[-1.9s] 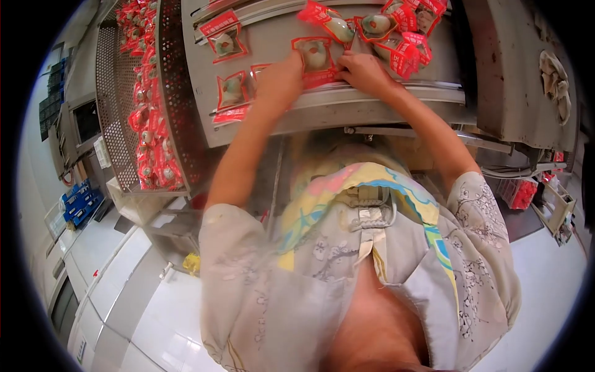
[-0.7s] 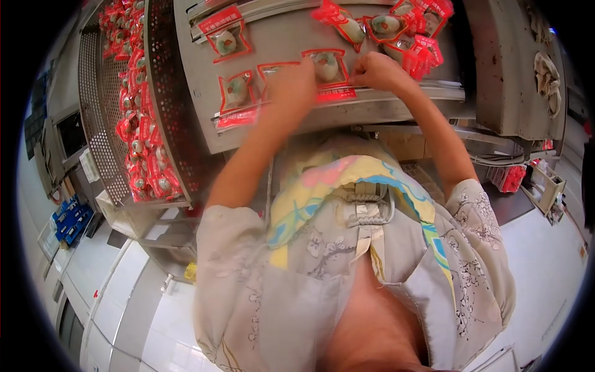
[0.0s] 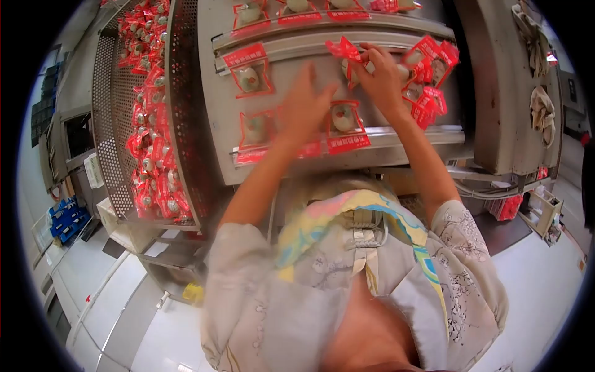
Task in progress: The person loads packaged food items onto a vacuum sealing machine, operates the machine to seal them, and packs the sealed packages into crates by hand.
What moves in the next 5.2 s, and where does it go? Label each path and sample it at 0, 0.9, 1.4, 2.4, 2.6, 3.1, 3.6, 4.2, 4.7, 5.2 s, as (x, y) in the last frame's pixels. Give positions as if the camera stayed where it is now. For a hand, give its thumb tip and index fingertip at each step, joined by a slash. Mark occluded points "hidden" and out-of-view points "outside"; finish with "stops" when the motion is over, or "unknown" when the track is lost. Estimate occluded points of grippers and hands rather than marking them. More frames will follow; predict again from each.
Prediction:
red egg packet: (351, 60) (301, 63) (306, 74) (293, 64) stops
red egg packet: (406, 71) (406, 71) (406, 71) (406, 71) (411, 77) (374, 64) (350, 68) (351, 74) stops
left hand: (330, 83)/(317, 66) (288, 61)/(290, 62) (282, 74)/(289, 78) (355, 65)/(354, 48) (412, 73)/(410, 60) (381, 65)/(373, 60) (343, 58)/(345, 60) (332, 71)/(339, 74) stops
right hand: (354, 61)/(362, 54) (306, 57)/(307, 60) (314, 61)/(318, 70) (355, 86)/(359, 78) (381, 100)/(382, 89) (386, 74)/(394, 63) (359, 55)/(355, 59) (364, 64)/(368, 71) (362, 64)/(364, 71) (360, 58)/(361, 67)

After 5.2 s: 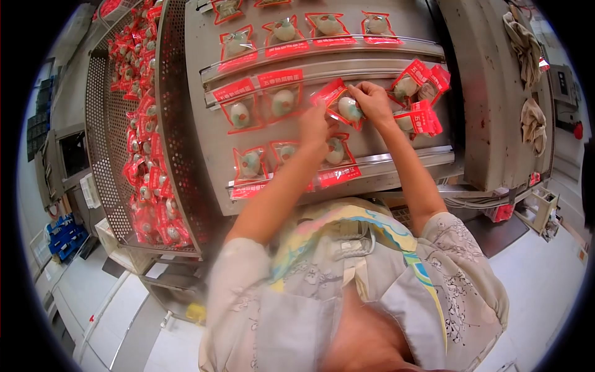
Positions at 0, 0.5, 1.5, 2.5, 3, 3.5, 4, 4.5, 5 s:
red egg packet: (344, 105) (341, 94) (331, 90) stops
red egg packet: (414, 122) (414, 122) (405, 129) (385, 132) (377, 139) (384, 148) (391, 152) stops
red egg packet: (408, 84) (408, 84) (408, 84) (408, 84) (408, 84) (408, 84) (409, 84) (398, 88) (377, 94)
left hand: (321, 102)/(327, 105) (322, 87)/(321, 88) (396, 128)/(396, 143) (377, 152)/(372, 139) (362, 154)/(360, 131) (375, 156)/(373, 146) (410, 106)/(406, 87) (393, 79)/(391, 81) (368, 85)/(368, 87)
right hand: (349, 87)/(351, 96) (357, 80)/(354, 82) (420, 136)/(428, 136) (401, 139)/(406, 145) (390, 151)/(397, 148) (399, 149)/(399, 146) (421, 92)/(424, 94) (413, 91)/(409, 87) (393, 83)/(392, 86)

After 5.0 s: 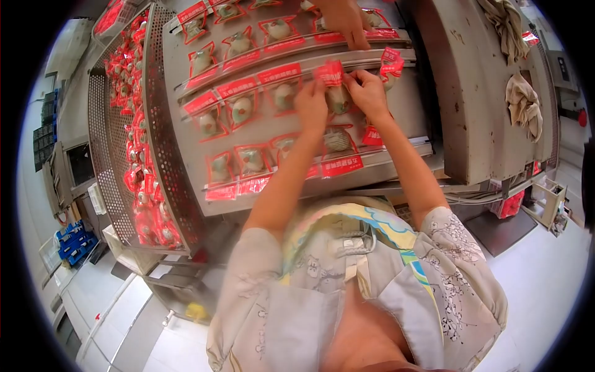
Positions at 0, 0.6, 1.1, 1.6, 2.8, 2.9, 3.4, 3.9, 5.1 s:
red egg packet: (390, 71) (390, 71) (390, 71) (382, 73) (381, 89) (379, 87) (377, 78) stops
red egg packet: (372, 133) (372, 133) (372, 133) (372, 133) (372, 133) (372, 133) (387, 118) (381, 117) (396, 138)
left hand: (320, 82)/(323, 84) (316, 85)/(319, 87) (336, 100)/(337, 78) (373, 93)/(372, 75) (371, 84)/(372, 89) (369, 81)/(370, 84) (384, 122)/(373, 99) (384, 147)/(392, 130) (391, 147)/(384, 139)
right hand: (346, 76)/(347, 80) (351, 72)/(356, 76) (346, 62)/(351, 57) (399, 90)/(402, 83) (388, 71)/(391, 80) (387, 65)/(390, 74) (397, 64)/(403, 63) (390, 93)/(398, 103) (407, 132)/(406, 143)

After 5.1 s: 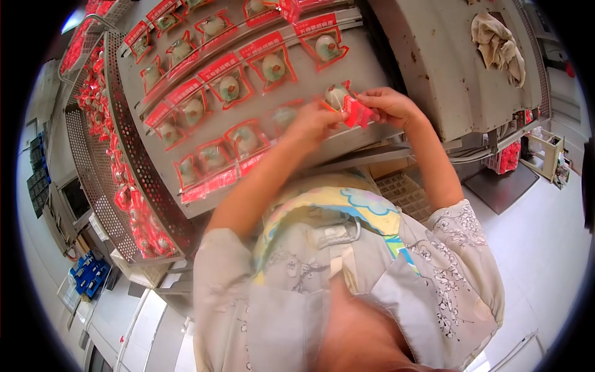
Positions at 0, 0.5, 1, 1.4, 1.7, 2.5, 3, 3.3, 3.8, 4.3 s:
red egg packet: (344, 102) (335, 92) (339, 92) (339, 89) (339, 91) (343, 96) (343, 97) (341, 102) (336, 109) (335, 110)
left hand: (343, 114)/(338, 107) (324, 112)/(312, 81) (330, 117)/(313, 83) (326, 113)/(316, 78) (324, 110)/(314, 79) (323, 108)/(312, 89) (359, 133)/(360, 107) (357, 132)/(367, 124) (319, 158)/(316, 147) (281, 172)/(278, 163)
right hand: (358, 95)/(362, 107) (351, 95)/(356, 91) (359, 101)/(363, 96) (358, 101)/(364, 97) (358, 97)/(362, 96) (361, 97)/(363, 96) (356, 64)/(360, 50) (319, 49)/(322, 33) (343, 134)/(342, 118) (331, 149)/(334, 143)

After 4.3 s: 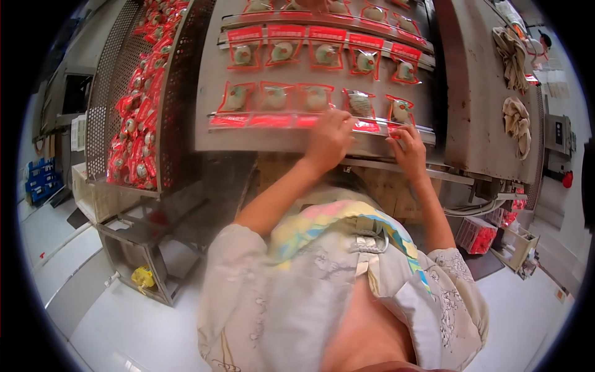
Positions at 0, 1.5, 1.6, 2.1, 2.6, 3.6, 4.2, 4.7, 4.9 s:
steel vacuum sealer lid: (490, 98) (483, 76) (487, 69) (489, 50) (351, 37) (407, 76) (429, 52) stops
bunch of sealed red egg packets: hidden hidden hidden hidden hidden (483, 140) (483, 140) (487, 143) (493, 149)
left hand: (350, 132)/(356, 121) (333, 205)/(322, 198) (358, 200)/(349, 185) (507, 242)/(522, 229) (334, 208)/(324, 200) (428, 196)/(420, 165) (487, 148)/(482, 125) (493, 132)/(486, 119) (498, 137)/(492, 136)
right hand: (390, 139)/(395, 135) (518, 189)/(519, 185) (520, 188)/(520, 185) (537, 206)/(544, 203) (443, 201)/(453, 200) (426, 230)/(443, 212) (506, 160)/(520, 153) (517, 142)/(514, 135) (526, 148)/(516, 149)

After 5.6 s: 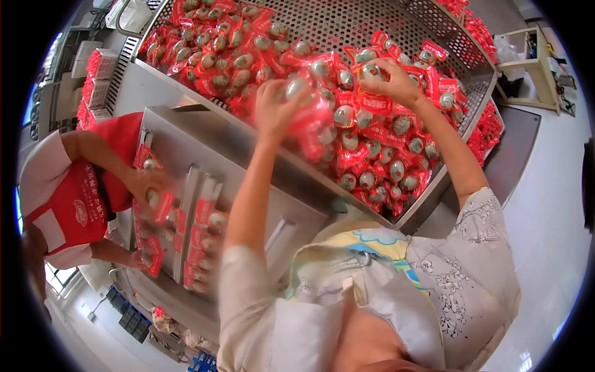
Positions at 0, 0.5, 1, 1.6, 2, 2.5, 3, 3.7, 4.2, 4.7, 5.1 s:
bunch of sealed red egg packets: (205, 244) (205, 244) (205, 244) (206, 253) (214, 254) (227, 239) (424, 99) (438, 96) (420, 109) hidden hidden
left hand: (304, 91)/(283, 83) (313, 80)/(293, 63) (249, 230)/(222, 223) (202, 272)/(191, 282) (219, 286)/(208, 283) (233, 264)/(207, 256) (246, 250)/(229, 238) (445, 136)/(445, 106) (423, 129)/(425, 103) (395, 102)/(404, 88) (400, 114)/(411, 91)
right hand: (363, 86)/(365, 68) (349, 94)/(355, 73) (246, 215)/(225, 197) (213, 265)/(200, 254) (222, 263)/(202, 254) (246, 260)/(232, 246) (418, 109)/(427, 90) (461, 122)/(468, 113) (445, 126)/(447, 114) (415, 110)/(416, 93) (407, 109)/(416, 90)

